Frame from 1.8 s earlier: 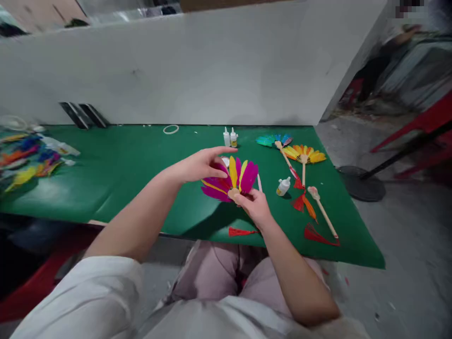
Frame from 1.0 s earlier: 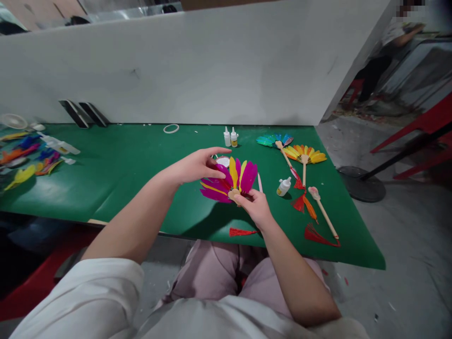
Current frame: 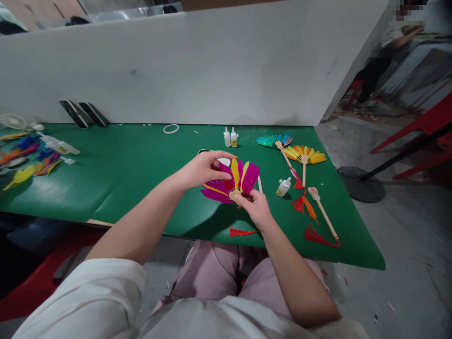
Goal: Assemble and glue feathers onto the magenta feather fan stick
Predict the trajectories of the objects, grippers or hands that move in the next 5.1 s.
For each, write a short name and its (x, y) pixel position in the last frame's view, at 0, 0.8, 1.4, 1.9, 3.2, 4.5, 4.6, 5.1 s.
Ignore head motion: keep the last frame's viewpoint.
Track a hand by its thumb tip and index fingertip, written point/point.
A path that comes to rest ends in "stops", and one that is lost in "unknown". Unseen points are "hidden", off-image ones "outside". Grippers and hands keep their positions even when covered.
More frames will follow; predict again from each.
magenta feather fan: (234, 192) (234, 192) (236, 191) (237, 191) (227, 190) (235, 171) (234, 173) (232, 177)
left hand: (233, 177)/(237, 159) (232, 177)/(235, 162) (232, 175)/(233, 167) (231, 179)/(235, 165) (223, 174)/(224, 161) (226, 185)/(233, 184) (226, 185)/(232, 188) (233, 200)/(237, 203)
right hand: (235, 196)/(233, 191) (235, 195)/(234, 191) (236, 194)/(236, 191) (237, 193)/(237, 191) (227, 192)/(229, 193) (233, 174)/(236, 173) (232, 176)/(234, 176) (229, 178)/(233, 178)

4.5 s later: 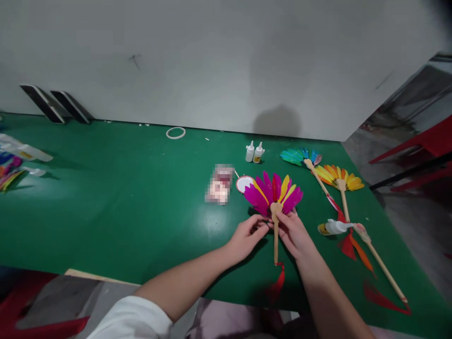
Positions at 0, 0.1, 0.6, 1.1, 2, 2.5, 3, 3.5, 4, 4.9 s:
magenta feather fan: (275, 205) (274, 208) (272, 212) (271, 215) (251, 223) (250, 224) (250, 224) (251, 226) (255, 222) (251, 225)
left hand: (269, 226)/(271, 221) (268, 227)/(270, 225) (280, 249)/(280, 248) (260, 220)/(262, 237) (244, 204)/(242, 189) (242, 204)/(242, 196) (243, 204)/(243, 195) (240, 198)/(243, 197) (238, 194)/(239, 188) (243, 206)/(242, 188)
right hand: (276, 212)/(275, 206) (274, 213)/(272, 209) (271, 216)/(271, 212) (268, 219)/(268, 217) (250, 228)/(251, 228) (250, 228)/(251, 228) (249, 228)/(251, 229) (250, 229)/(251, 228) (253, 225)/(254, 226) (251, 229)/(251, 227)

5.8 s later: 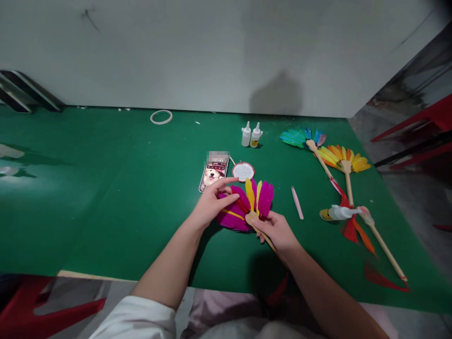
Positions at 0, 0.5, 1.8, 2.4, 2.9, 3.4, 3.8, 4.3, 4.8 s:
magenta feather fan: (251, 216) (250, 217) (288, 213) (292, 252) (290, 276) (285, 307) (310, 330) outside outside
orange feather: (365, 238) (365, 238) (365, 238) (365, 238) (364, 239) (363, 240) (391, 310) outside hidden
left hand: (239, 195)/(239, 179) (241, 196)/(242, 188) (258, 227)/(251, 211) (299, 277)/(287, 255) (308, 314)/(287, 281) (299, 338)/(285, 314) outside/(302, 322) outside/(286, 312) outside
right hand: (249, 219)/(250, 218) (248, 221)/(249, 218) (286, 218)/(285, 212) (296, 268)/(291, 253) (356, 261)/(350, 238) (371, 236)/(367, 233) (404, 332)/(391, 316) outside unknown

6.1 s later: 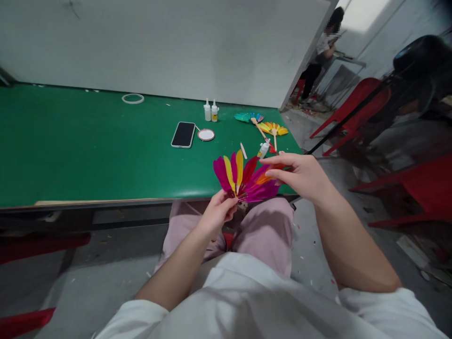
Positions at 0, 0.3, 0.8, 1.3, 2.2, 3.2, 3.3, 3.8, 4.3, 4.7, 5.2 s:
magenta feather fan: (240, 189) (241, 190) (239, 193) (238, 194) (246, 233) (244, 238) (244, 238) (244, 238) (244, 234) (243, 234) (240, 207)
orange feather: (267, 175) (262, 173) (260, 175) (258, 177) (323, 193) (291, 221) (288, 220) (285, 222) (280, 222) (277, 222) (262, 174)
left hand: (239, 199)/(237, 196) (244, 197)/(240, 197) (245, 196)/(240, 200) (246, 197)/(245, 198) (244, 226)/(253, 213) (245, 233)/(254, 213) (245, 233)/(254, 213) (247, 232)/(255, 214) (248, 227)/(255, 215) (248, 226)/(254, 215) (246, 210)/(246, 203)
right hand: (266, 172)/(260, 165) (256, 174)/(255, 162) (253, 179)/(248, 158) (251, 181)/(251, 149) (332, 181)/(322, 185) (295, 218)/(280, 220) (297, 216)/(281, 220) (295, 215)/(279, 222) (289, 214)/(276, 224) (287, 218)/(272, 222) (272, 179)/(258, 174)

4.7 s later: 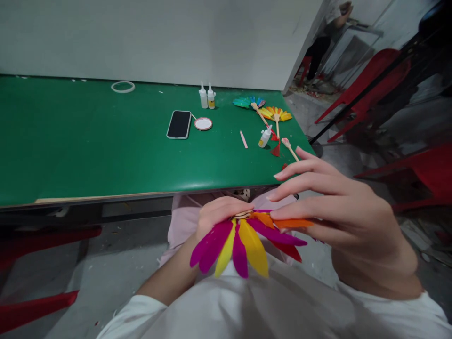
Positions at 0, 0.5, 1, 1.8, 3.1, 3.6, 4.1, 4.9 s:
magenta feather fan: (242, 230) (240, 200) (239, 198) (240, 195) (225, 167) (226, 168) (229, 172) (224, 155)
orange feather: (280, 221) (260, 167) (263, 173) (262, 172) (237, 150) (237, 151) (244, 143) (278, 145)
left hand: (248, 221)/(254, 210) (246, 204)/(246, 196) (245, 202)/(243, 199) (245, 199)/(244, 200) (216, 182)/(219, 173) (216, 183)/(219, 172) (231, 181)/(228, 179) (227, 161)/(209, 146)
right hand: (291, 216)/(274, 220) (273, 171)/(258, 165) (268, 168)/(266, 174) (263, 164)/(265, 178) (254, 183)/(253, 182) (259, 184)/(255, 183) (263, 135)/(256, 137) (289, 140)/(289, 142)

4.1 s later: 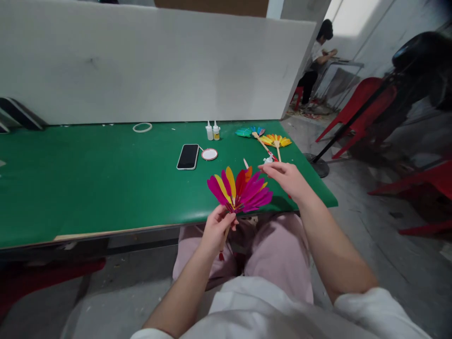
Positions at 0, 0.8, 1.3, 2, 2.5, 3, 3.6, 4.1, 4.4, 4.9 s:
magenta feather fan: (235, 202) (230, 184) (225, 181) stops
orange feather: (249, 175) (281, 174) (240, 191) (217, 184) (224, 189) (224, 191) (226, 197) (233, 199) stops
white glue bottle with yellow label: (268, 161) (268, 161) (268, 161) (268, 162) (264, 178) (269, 183) (274, 194) (279, 199) (282, 201) hidden
left hand: (238, 213)/(235, 210) (233, 190)/(216, 176) (233, 183)/(240, 190) (220, 185)/(220, 187) (226, 192)/(229, 192) (225, 196)/(228, 196) (228, 200)/(232, 201) (231, 209)/(239, 197) (232, 208)/(240, 204) (232, 208)/(237, 212)
right hand: (266, 168)/(260, 169) (291, 169)/(292, 170) (252, 196)/(247, 194) (261, 163)/(266, 164) (255, 185)/(260, 171) (260, 193)/(262, 179) (267, 201)/(261, 190) (272, 203)/(272, 199) (283, 214)/(266, 189) unknown

